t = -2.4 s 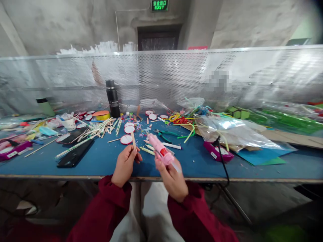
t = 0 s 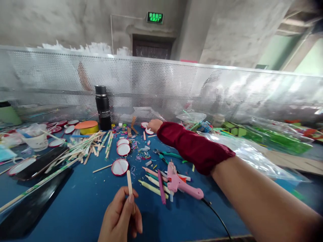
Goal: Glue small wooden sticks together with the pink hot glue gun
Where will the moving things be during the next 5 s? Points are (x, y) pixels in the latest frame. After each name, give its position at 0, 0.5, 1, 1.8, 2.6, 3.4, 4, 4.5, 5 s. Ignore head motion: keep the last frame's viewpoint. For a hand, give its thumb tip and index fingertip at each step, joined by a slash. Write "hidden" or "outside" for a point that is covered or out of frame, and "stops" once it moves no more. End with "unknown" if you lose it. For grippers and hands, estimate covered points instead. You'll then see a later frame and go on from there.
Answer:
flat wooden craft stick: (130, 188) (130, 188) (136, 191) (136, 200) (134, 200) (132, 198) (123, 194) stops
pale pink marker: (144, 135) (162, 141) (257, 175) (160, 219) (157, 224) (179, 233) (194, 228) (156, 155) (148, 149)
left hand: (133, 191)/(137, 199) (133, 191)/(137, 200) (138, 196)/(139, 200) (141, 207)/(138, 214) (139, 206)/(136, 215) (135, 202)/(131, 220) (124, 199)/(127, 216) (123, 198)/(129, 203) (124, 198)/(130, 203)
right hand: (150, 130)/(149, 129) (145, 135)/(144, 134) (248, 167)/(248, 176) (152, 206)/(148, 209) (150, 206)/(148, 216) (159, 225)/(162, 214) (165, 230)/(171, 213) (153, 150)/(151, 153) (143, 150)/(144, 145)

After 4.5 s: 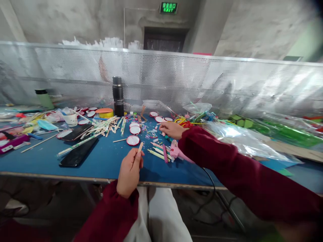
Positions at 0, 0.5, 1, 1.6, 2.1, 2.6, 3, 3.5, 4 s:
flat wooden craft stick: (140, 151) (140, 150) (139, 150) (141, 150) (148, 157) stops
pale pink marker: (164, 132) (156, 130) stops
purple marker: (165, 153) (165, 153) (165, 153) (169, 128) (173, 157) (168, 160) stops
left hand: (140, 150)/(143, 157) (140, 151)/(143, 157) (140, 151)/(143, 157) (142, 151)/(145, 155) (150, 153)/(150, 160) (152, 154)/(151, 163) stops
right hand: (161, 129)/(159, 132) (152, 131)/(153, 128) (161, 140)/(158, 140) (168, 136)/(169, 135) (164, 150)/(162, 149) (160, 154)/(159, 155) (160, 153)/(160, 157) stops

